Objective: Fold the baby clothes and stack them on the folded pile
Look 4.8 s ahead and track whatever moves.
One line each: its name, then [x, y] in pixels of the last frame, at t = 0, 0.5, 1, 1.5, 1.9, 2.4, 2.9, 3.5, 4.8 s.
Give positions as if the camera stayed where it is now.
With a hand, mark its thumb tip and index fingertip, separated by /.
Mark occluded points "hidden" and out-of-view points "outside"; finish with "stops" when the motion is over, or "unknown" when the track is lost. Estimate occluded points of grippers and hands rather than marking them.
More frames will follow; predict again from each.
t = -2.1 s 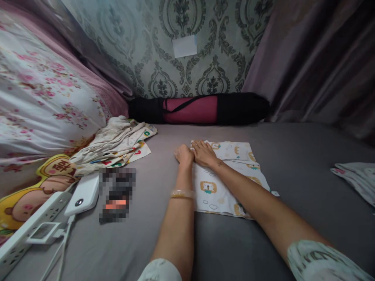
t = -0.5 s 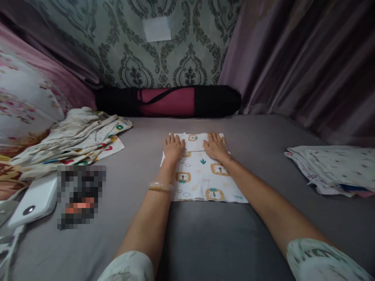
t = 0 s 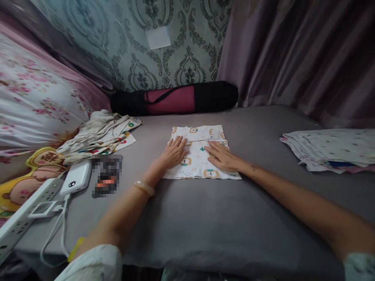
white lion-print baby garment: [198, 151] [199, 152] [199, 152] [198, 147] [198, 142] [198, 137] stops
left hand: [189, 151]/[187, 140] [179, 184]/[188, 176] [162, 179]/[173, 177] [162, 167]/[166, 165] [167, 140]/[168, 142] [171, 129]/[172, 128] [173, 126]/[173, 127] [176, 126]/[174, 129] [194, 132]/[193, 128]
right hand: [209, 159]/[204, 148] [228, 187]/[215, 181] [242, 179]/[229, 178] [240, 161]/[233, 159] [229, 136]/[227, 136] [224, 126]/[224, 126] [221, 124]/[223, 126] [221, 126]/[223, 129] [196, 134]/[194, 128]

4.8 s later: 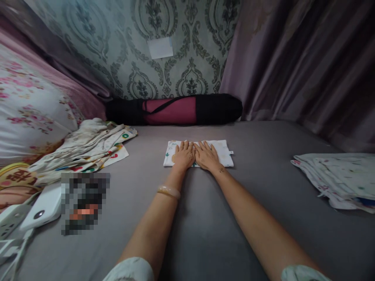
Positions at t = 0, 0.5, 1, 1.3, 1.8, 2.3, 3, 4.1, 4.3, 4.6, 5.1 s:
left hand: [195, 149]/[193, 143] [195, 150]/[192, 143] [188, 149]/[182, 143] [184, 148]/[178, 143] [178, 148]/[172, 143] [178, 153]/[172, 146] [173, 152]/[171, 147] [164, 151]/[165, 146] [162, 151]/[164, 146] [160, 152]/[162, 146] [156, 149]/[157, 145]
right hand: [196, 151]/[195, 144] [198, 152]/[196, 144] [203, 151]/[202, 143] [208, 149]/[212, 141] [216, 148]/[221, 142] [212, 148]/[214, 141] [205, 149]/[207, 142] [183, 150]/[185, 142] [183, 150]/[185, 142] [176, 150]/[180, 143] [169, 150]/[171, 142]

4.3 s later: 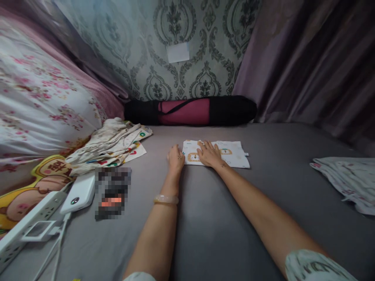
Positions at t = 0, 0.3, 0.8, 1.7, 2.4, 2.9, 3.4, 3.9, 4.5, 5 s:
white lion-print baby garment: [212, 154] [214, 154] [213, 154] [212, 153] [212, 154] [210, 154] [212, 153] [223, 142] [222, 178] [220, 176]
left hand: [178, 150]/[179, 145] [176, 150]/[177, 145] [173, 148]/[173, 144] [181, 143]/[183, 142] [201, 155]/[198, 149] unknown
right hand: [198, 149]/[199, 143] [192, 149]/[195, 142] [184, 149]/[186, 142] [192, 147]/[193, 141] [226, 146]/[229, 142] [236, 144]/[232, 143] [236, 145]/[232, 142] [259, 138]/[254, 134] [269, 192]/[252, 189] [232, 168]/[226, 155]

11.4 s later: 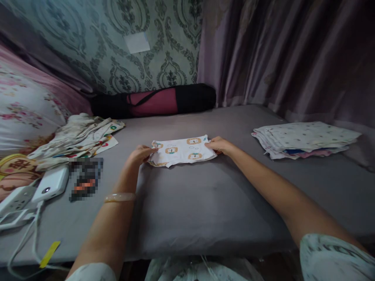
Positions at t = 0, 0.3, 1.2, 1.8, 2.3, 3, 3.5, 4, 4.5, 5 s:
white lion-print baby garment: [182, 151] [183, 149] outside [363, 104] [315, 125] [327, 116] [330, 115] [304, 133] stops
left hand: [159, 151]/[154, 153] [160, 149]/[156, 150] [253, 114]/[252, 114] [285, 123]/[281, 124] unknown
right hand: [204, 147]/[207, 148] [205, 148]/[206, 149] [312, 120]/[306, 119] [361, 111]/[359, 115] [352, 129]/[345, 125] [324, 127]/[327, 127] [292, 135]/[290, 129] [223, 140]/[216, 139] [175, 149]/[173, 152] [172, 150]/[171, 152]

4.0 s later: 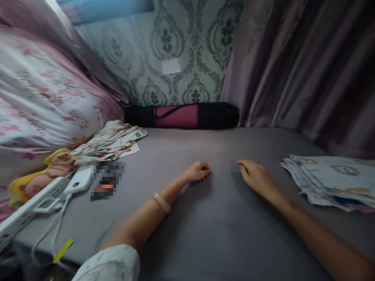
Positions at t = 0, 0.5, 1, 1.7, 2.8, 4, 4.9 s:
cream long-sleeved baby shirt: [109, 140] [109, 140] [110, 139] [113, 137] [183, 133] [213, 152] [193, 129]
left hand: [211, 173]/[211, 174] [160, 156]/[161, 157] [91, 149]/[93, 145] [96, 138]/[95, 138] [179, 103]/[179, 98] [184, 138]/[181, 139] [141, 85]/[141, 89]
right hand: [244, 167]/[235, 164] [190, 167]/[187, 169] [187, 167]/[185, 169] [187, 167]/[186, 168] [194, 148]/[193, 149] [231, 123]/[232, 124] [248, 99]/[243, 103]

